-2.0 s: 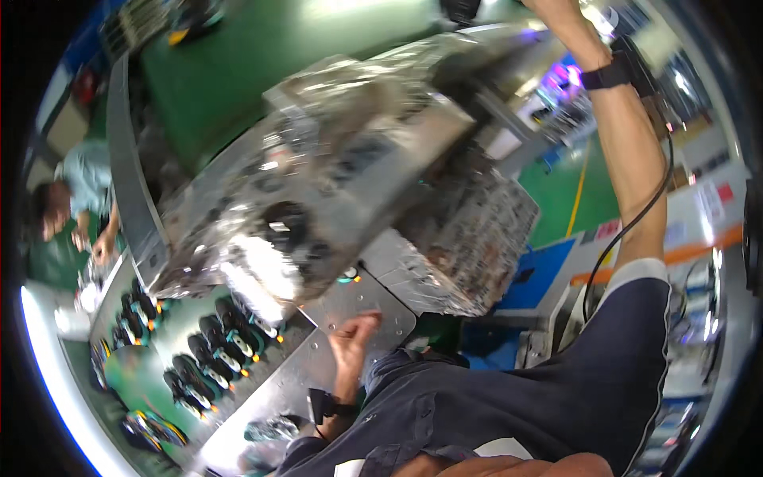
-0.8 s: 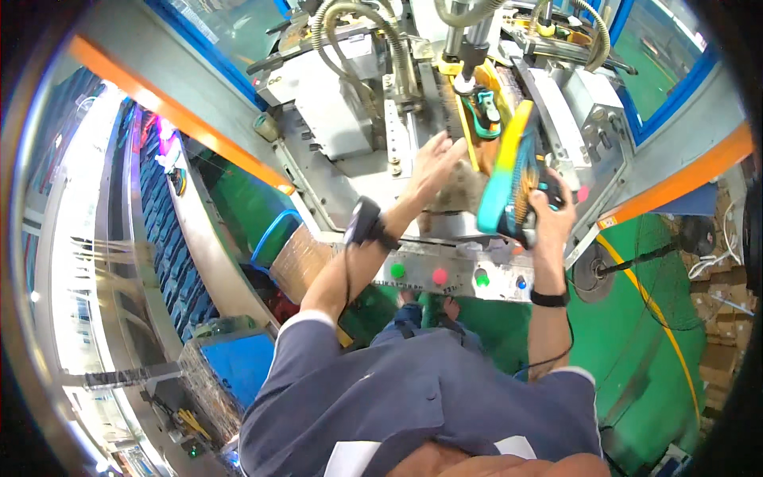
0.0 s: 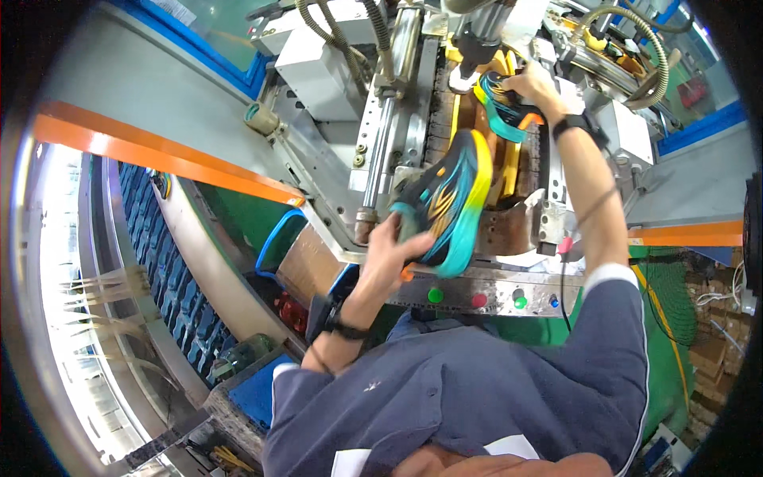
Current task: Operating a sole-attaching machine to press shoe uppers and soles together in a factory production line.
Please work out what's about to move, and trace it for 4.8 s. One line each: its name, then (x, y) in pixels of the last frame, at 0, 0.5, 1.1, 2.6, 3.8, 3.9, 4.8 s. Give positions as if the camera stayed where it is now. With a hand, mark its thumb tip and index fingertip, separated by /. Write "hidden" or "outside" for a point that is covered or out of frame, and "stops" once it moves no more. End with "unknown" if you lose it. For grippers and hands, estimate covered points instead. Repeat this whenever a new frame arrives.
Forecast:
black sneaker with teal and yellow sole: (507, 105) (458, 131) (576, 230) (576, 230) (576, 230) (576, 230) (497, 175)
black sneaker with teal and yellow sole: (447, 203) (332, 356) (375, 443) outside hidden hidden hidden
black sneaker with teal and yellow sole: hidden hidden hidden outside (467, 363) (496, 343) (581, 131)
left hand: (431, 235)/(418, 209) (351, 369)/(338, 356) (384, 435)/(382, 429) (320, 468)/(328, 476) (453, 351)/(426, 312) (473, 341)/(448, 297) (485, 178)/(486, 171)
right hand: (506, 84)/(520, 78) (461, 136)/(467, 119) (404, 259)/(399, 253) outside (470, 349)/(488, 294) (494, 330)/(511, 281) (590, 126)/(605, 118)

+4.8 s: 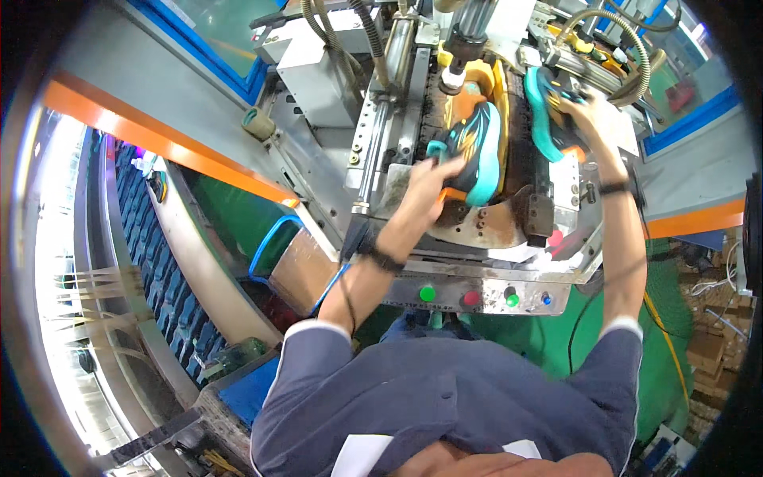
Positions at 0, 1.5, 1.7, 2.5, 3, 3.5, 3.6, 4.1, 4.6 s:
black sneaker with teal and yellow sole: (470, 153) (359, 472) (351, 472) outside (337, 475) (338, 473) (339, 469) outside hidden
black sneaker with teal and yellow sole: (553, 113) (467, 259) stops
black sneaker with teal and yellow sole: hidden hidden hidden hidden hidden hidden hidden outside (298, 423)
left hand: (461, 160)/(462, 155) (364, 461)/(366, 458) (356, 468)/(360, 467) (343, 460)/(346, 467) (341, 456)/(346, 466) (343, 454)/(349, 465) (344, 451)/(349, 462) (331, 461)/(329, 463) (284, 442)/(296, 413)
right hand: (561, 105)/(575, 98) (407, 244)/(404, 237) (393, 243)/(390, 235) (148, 447)/(145, 452) unknown

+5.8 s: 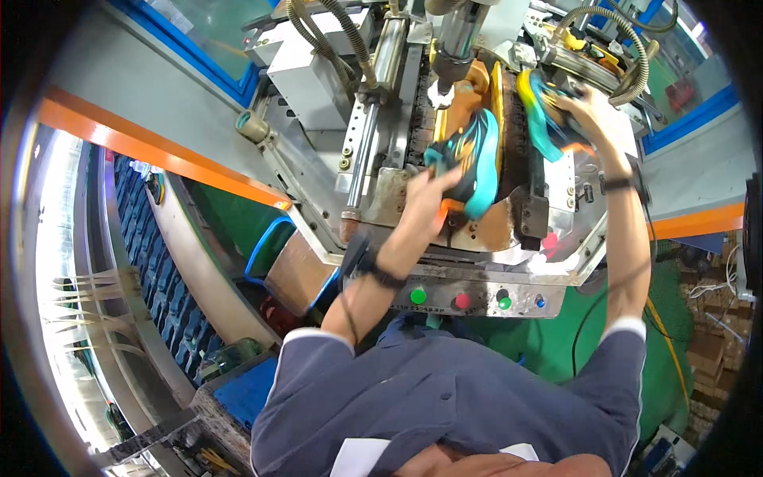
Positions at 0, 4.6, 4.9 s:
black sneaker with teal and yellow sole: (467, 163) outside hidden
black sneaker with teal and yellow sole: (552, 114) hidden (492, 124)
left hand: (459, 172)/(460, 163) (324, 459)/(320, 462) (291, 458)/(306, 433)

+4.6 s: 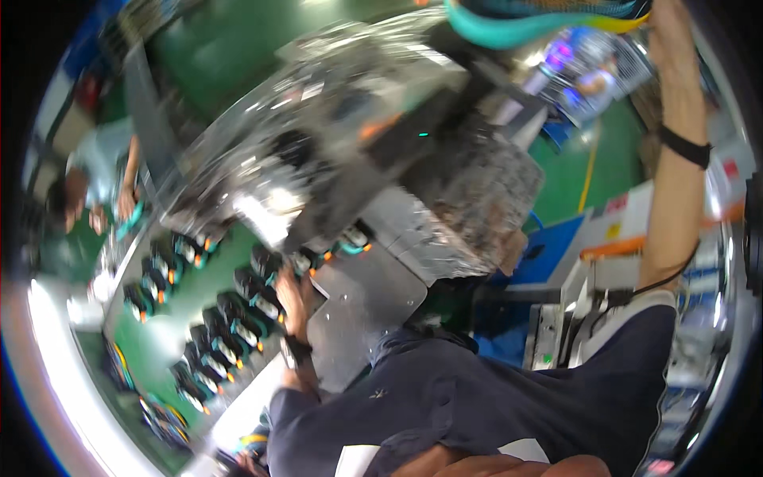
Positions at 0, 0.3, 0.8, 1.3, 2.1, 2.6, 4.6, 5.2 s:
black sneaker with teal and yellow sole: hidden (617, 358) (617, 358) (620, 354) (612, 305) (565, 346) (274, 299) hidden
black sneaker with teal and yellow sole: hidden (638, 294) (621, 380) (601, 426) (609, 358) (621, 359) hidden hidden
black sneaker with teal and yellow sole: hidden hidden hidden hidden hidden hidden outside (623, 388)
left hand: (311, 271)/(299, 262) (516, 290)/(528, 300) (615, 374)/(616, 364) (610, 364)/(616, 342) (602, 307)/(598, 296) (546, 344)/(535, 340) (401, 310)/(415, 301) (613, 394)/(616, 382)

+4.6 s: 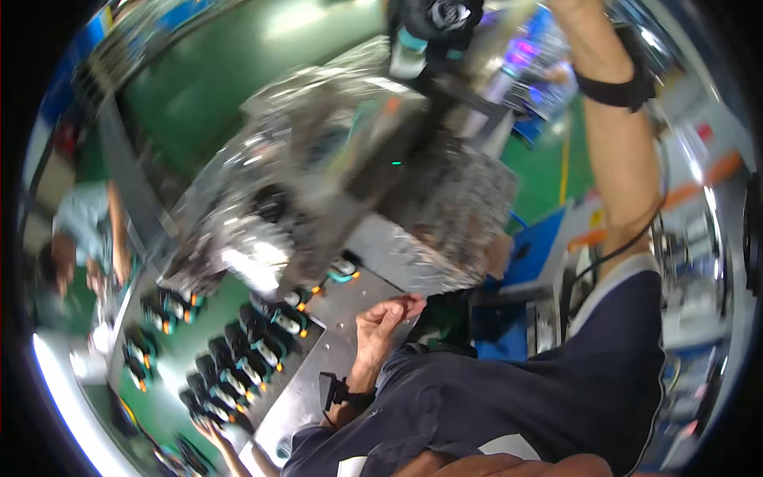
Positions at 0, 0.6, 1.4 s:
black sneaker with teal and yellow sole: (435, 26) (611, 346) (599, 435)
left hand: (394, 307)/(405, 298) (602, 352)/(604, 342) (606, 368)/(609, 352)

